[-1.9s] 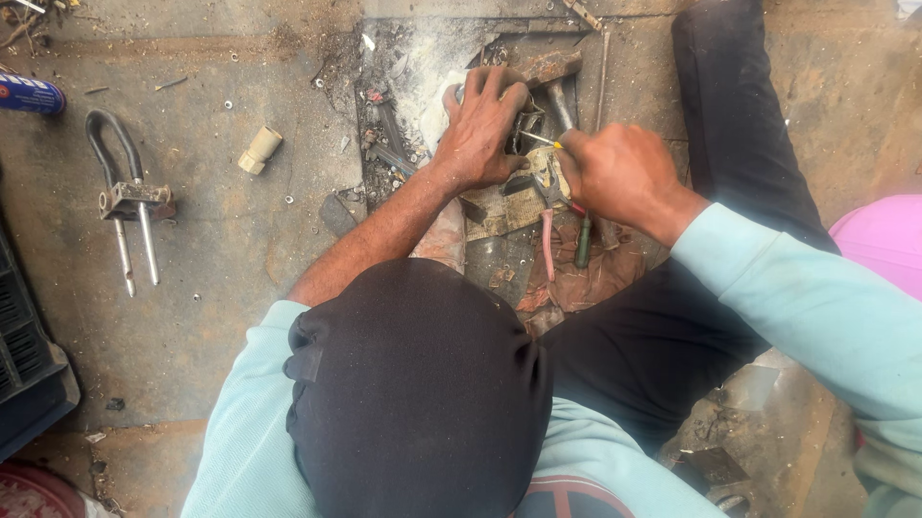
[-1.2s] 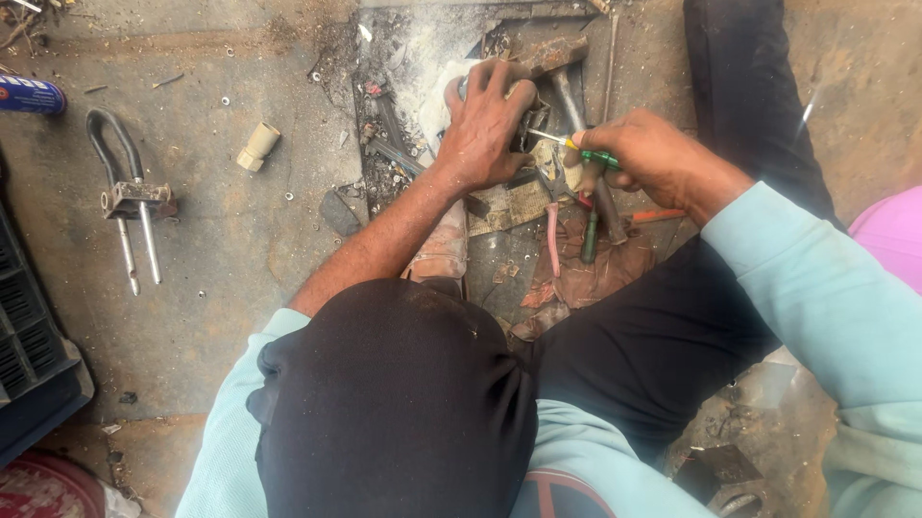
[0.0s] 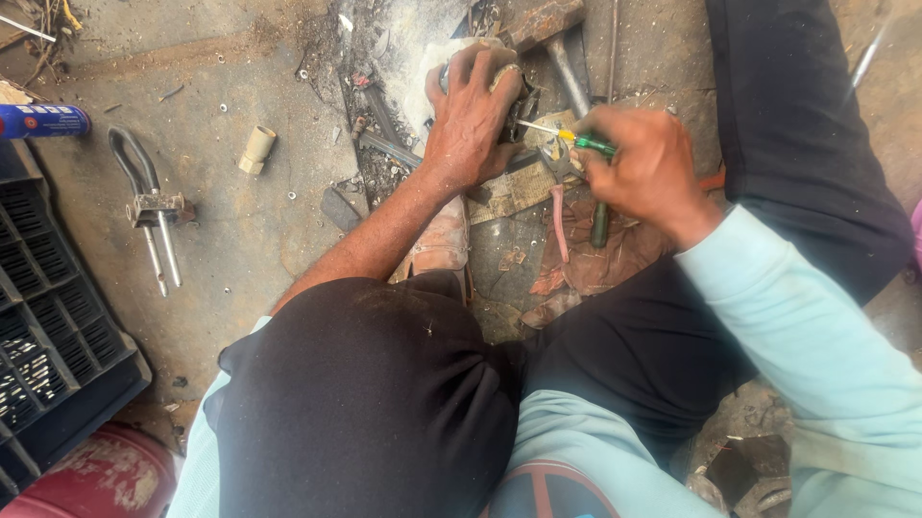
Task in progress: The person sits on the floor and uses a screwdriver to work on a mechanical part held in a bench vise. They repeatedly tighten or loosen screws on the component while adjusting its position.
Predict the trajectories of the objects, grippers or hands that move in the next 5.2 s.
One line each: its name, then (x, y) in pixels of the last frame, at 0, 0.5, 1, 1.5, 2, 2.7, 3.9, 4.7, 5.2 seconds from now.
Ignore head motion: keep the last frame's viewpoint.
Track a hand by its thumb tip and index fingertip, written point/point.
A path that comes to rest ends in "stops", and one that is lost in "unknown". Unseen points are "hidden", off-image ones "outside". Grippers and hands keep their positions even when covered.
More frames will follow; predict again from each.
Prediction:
green and yellow screwdriver: (569, 137) (569, 140) (564, 146) (564, 144) (565, 144) (572, 140) (572, 142) (547, 116) (533, 109)
right hand: (584, 149)/(581, 133) (580, 148)/(582, 141) (577, 160)/(579, 150) (580, 129)/(588, 153) (576, 137)/(582, 162) (578, 151)/(585, 129) (571, 161)/(589, 131) (533, 135)/(539, 132) (523, 130)/(532, 123)

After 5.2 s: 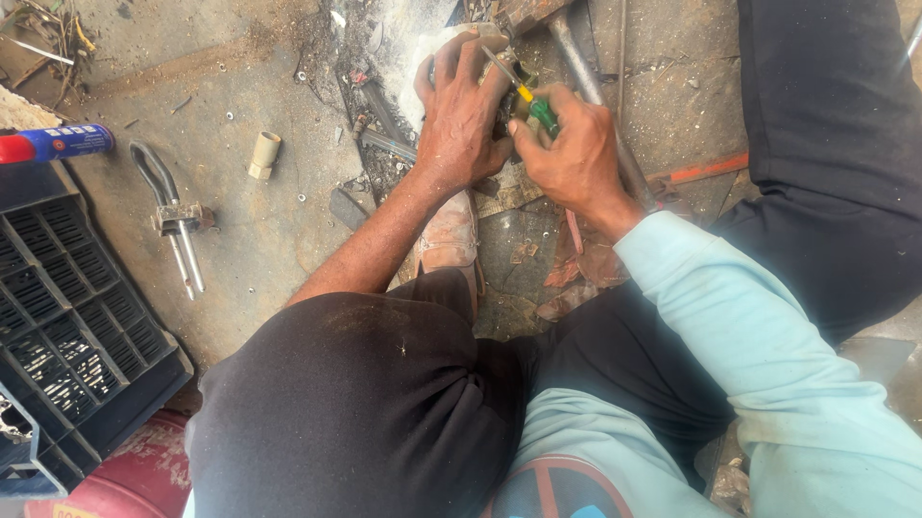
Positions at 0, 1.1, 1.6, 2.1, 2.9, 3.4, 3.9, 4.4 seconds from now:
green and yellow screwdriver: (527, 95) (522, 103) (523, 102) (520, 104) (587, 48) (600, 56) (607, 46) (581, 94)
left hand: (511, 131)/(510, 73) (510, 131)/(508, 78) (512, 130)/(508, 74) (512, 131)/(510, 74) (526, 138)/(513, 88) (485, 159)/(506, 63) (500, 147)/(508, 56) (497, 142)/(508, 66)
right hand: (518, 119)/(528, 110) (518, 118)/(526, 111) (518, 118)/(527, 105) (517, 123)/(528, 112) (587, 73)/(600, 69) (609, 80)/(630, 65) (611, 67)/(638, 41) (591, 110)/(611, 103)

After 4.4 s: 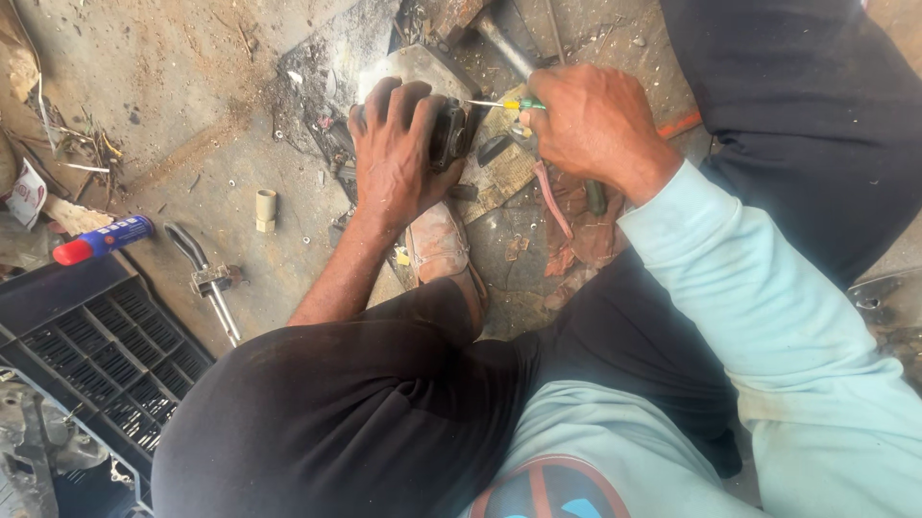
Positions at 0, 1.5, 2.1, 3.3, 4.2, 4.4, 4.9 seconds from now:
green and yellow screwdriver: (514, 105) (509, 125) (509, 119) (510, 120) (510, 122) (508, 123) (507, 133)
small dark metal motor part: (445, 129) (442, 110) (447, 113) (445, 116) (441, 129) (431, 120) (443, 145)
left hand: (455, 165)/(439, 98) (475, 116)/(434, 93) (473, 135)/(438, 91) (457, 135)/(435, 98) (431, 176)/(446, 90) (445, 170)/(434, 74) (478, 200)/(443, 108)
right hand: (527, 118)/(546, 105) (515, 142)/(501, 119) (509, 124)/(519, 136) (510, 128)/(533, 126) (513, 130)/(530, 131) (509, 132)/(519, 115) (507, 143)/(516, 127)

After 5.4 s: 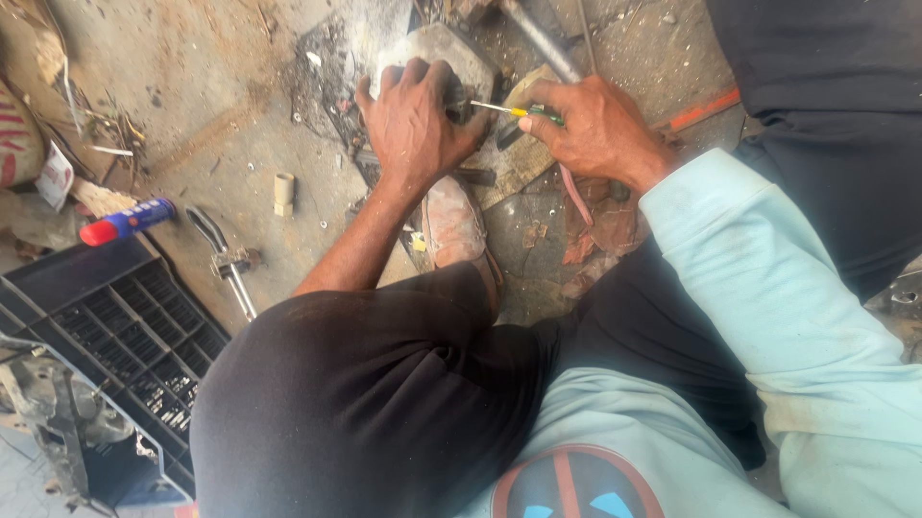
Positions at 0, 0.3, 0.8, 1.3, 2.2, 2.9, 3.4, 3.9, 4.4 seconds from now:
left hand: (491, 108)/(448, 99) (495, 112)/(449, 100) (498, 122)/(447, 102) (499, 121)/(450, 100) (478, 124)/(445, 103) stops
right hand: (524, 124)/(526, 109) (522, 125)/(517, 108) (525, 125)/(523, 105) (524, 125)/(523, 108) (516, 119)/(536, 138) (519, 133)/(553, 133) (526, 116)/(519, 109) (524, 132)/(528, 137) (517, 131)/(529, 103)

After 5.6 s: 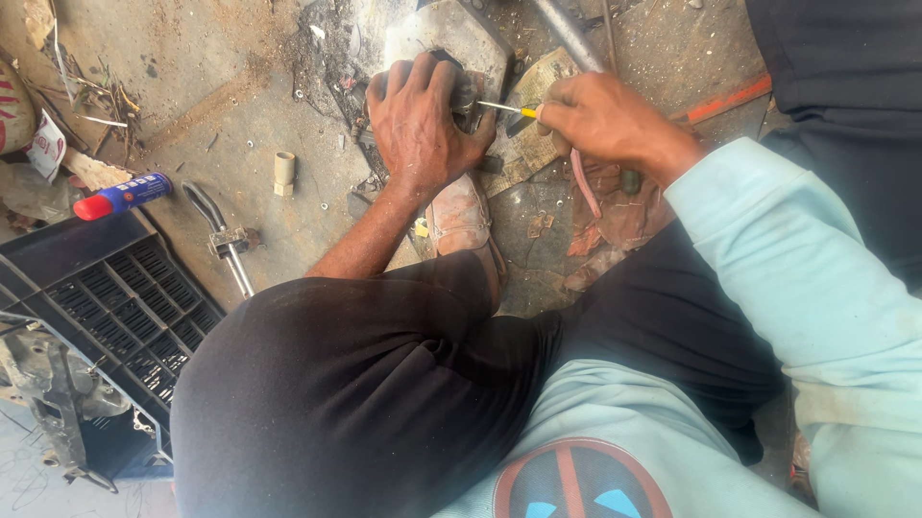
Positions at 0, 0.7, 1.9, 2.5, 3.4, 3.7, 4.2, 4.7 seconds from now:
green and yellow screwdriver: (530, 112) (533, 109) (533, 109) (538, 104) (548, 98) (547, 98) (538, 112) (533, 112)
right hand: (544, 114)/(551, 129) (541, 123)/(551, 105) (539, 120)/(550, 102) (543, 122)/(554, 107) (562, 100)/(567, 112) (552, 109)/(568, 96) (552, 97)/(548, 118) (533, 134)/(543, 101)

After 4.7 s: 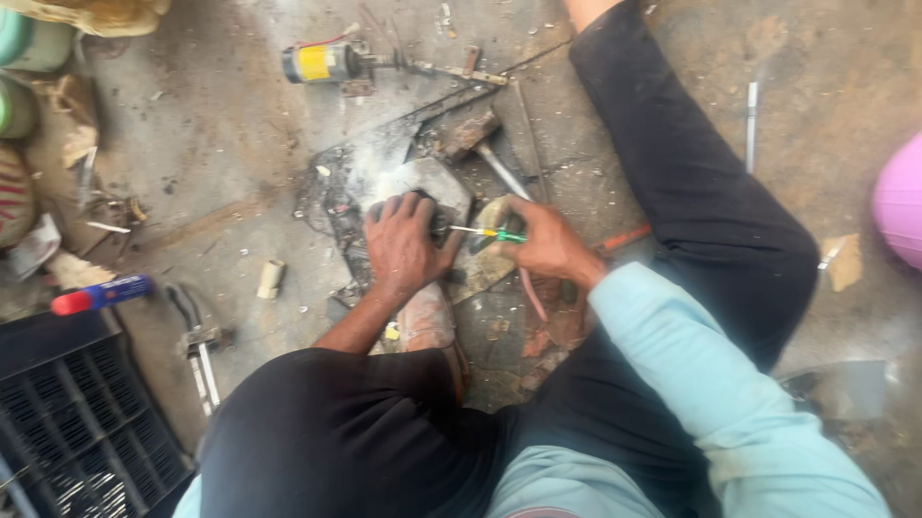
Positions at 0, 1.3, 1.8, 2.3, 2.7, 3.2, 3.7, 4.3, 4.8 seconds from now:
green and yellow screwdriver: (491, 233) (488, 233) (484, 230) (480, 230) (462, 212) stops
right hand: (491, 249)/(499, 226) (491, 245)/(495, 235) (489, 242)/(496, 229) (482, 236)/(495, 230) (450, 225)/(467, 232) (447, 227)/(461, 230) stops

